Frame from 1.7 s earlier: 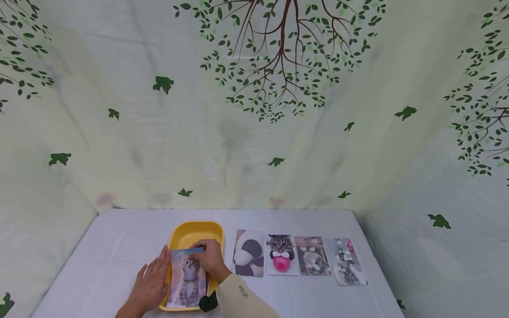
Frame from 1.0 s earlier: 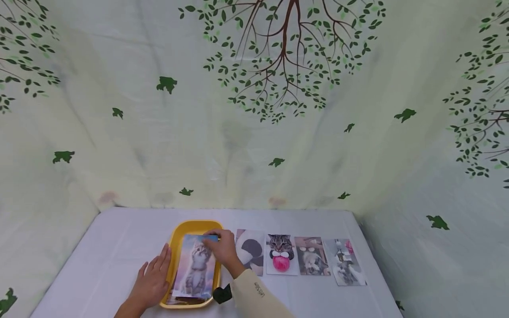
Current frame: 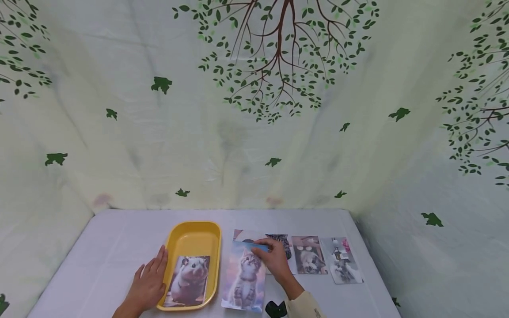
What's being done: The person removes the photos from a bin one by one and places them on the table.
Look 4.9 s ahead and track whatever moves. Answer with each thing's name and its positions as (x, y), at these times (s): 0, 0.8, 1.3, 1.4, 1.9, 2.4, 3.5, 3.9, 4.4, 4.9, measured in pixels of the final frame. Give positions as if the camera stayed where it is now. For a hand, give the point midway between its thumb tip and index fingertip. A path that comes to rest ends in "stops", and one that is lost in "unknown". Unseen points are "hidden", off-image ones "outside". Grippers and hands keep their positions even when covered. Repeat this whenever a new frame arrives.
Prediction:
kitten photo with pastel sky background: (246, 276) (246, 297) (245, 301) (245, 301) (243, 294) stops
right hand: (245, 246) (242, 273) (237, 279) (237, 279) (235, 270) (192, 255) (179, 258) stops

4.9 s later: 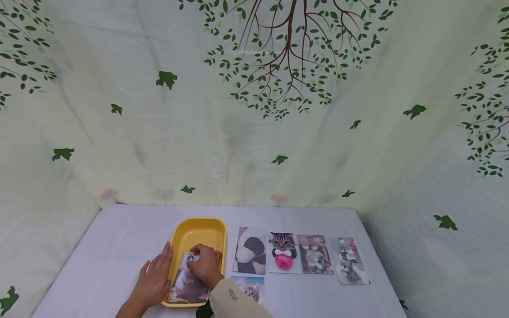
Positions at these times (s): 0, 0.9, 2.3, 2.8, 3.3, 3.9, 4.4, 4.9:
white hamster photo: (189, 279) (191, 280) (194, 275) (210, 255) (251, 264) (286, 294) (288, 304) (289, 306)
right hand: (181, 256) (181, 255) (187, 249) (209, 229) (248, 237) (279, 265) (279, 277) (279, 278)

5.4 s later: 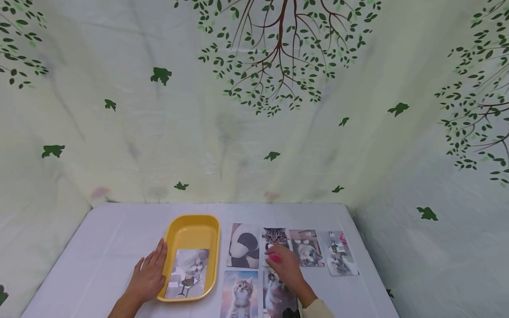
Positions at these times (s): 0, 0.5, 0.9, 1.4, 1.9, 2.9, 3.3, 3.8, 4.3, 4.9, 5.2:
photo of pet with wine glass: (188, 274) (188, 274) (188, 274) (186, 274) (184, 275) (182, 271) (183, 269) (192, 258) (216, 253) (265, 270) (280, 273)
right hand: (259, 256) (198, 240) (178, 243) (179, 250) (177, 253) (175, 249) (178, 246) (191, 234) (216, 228) (260, 244) (274, 248)

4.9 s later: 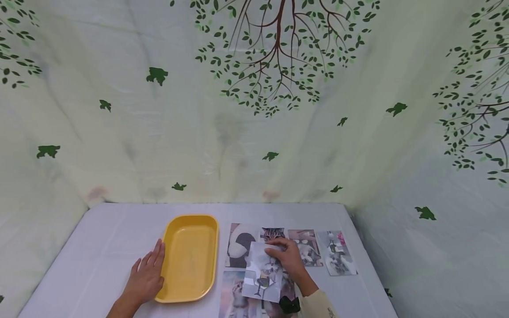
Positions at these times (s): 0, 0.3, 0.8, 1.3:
photo of pet with wine glass: (264, 272) (279, 274) (303, 287) (317, 294)
right hand: (259, 246) (273, 249) (294, 259) (304, 266)

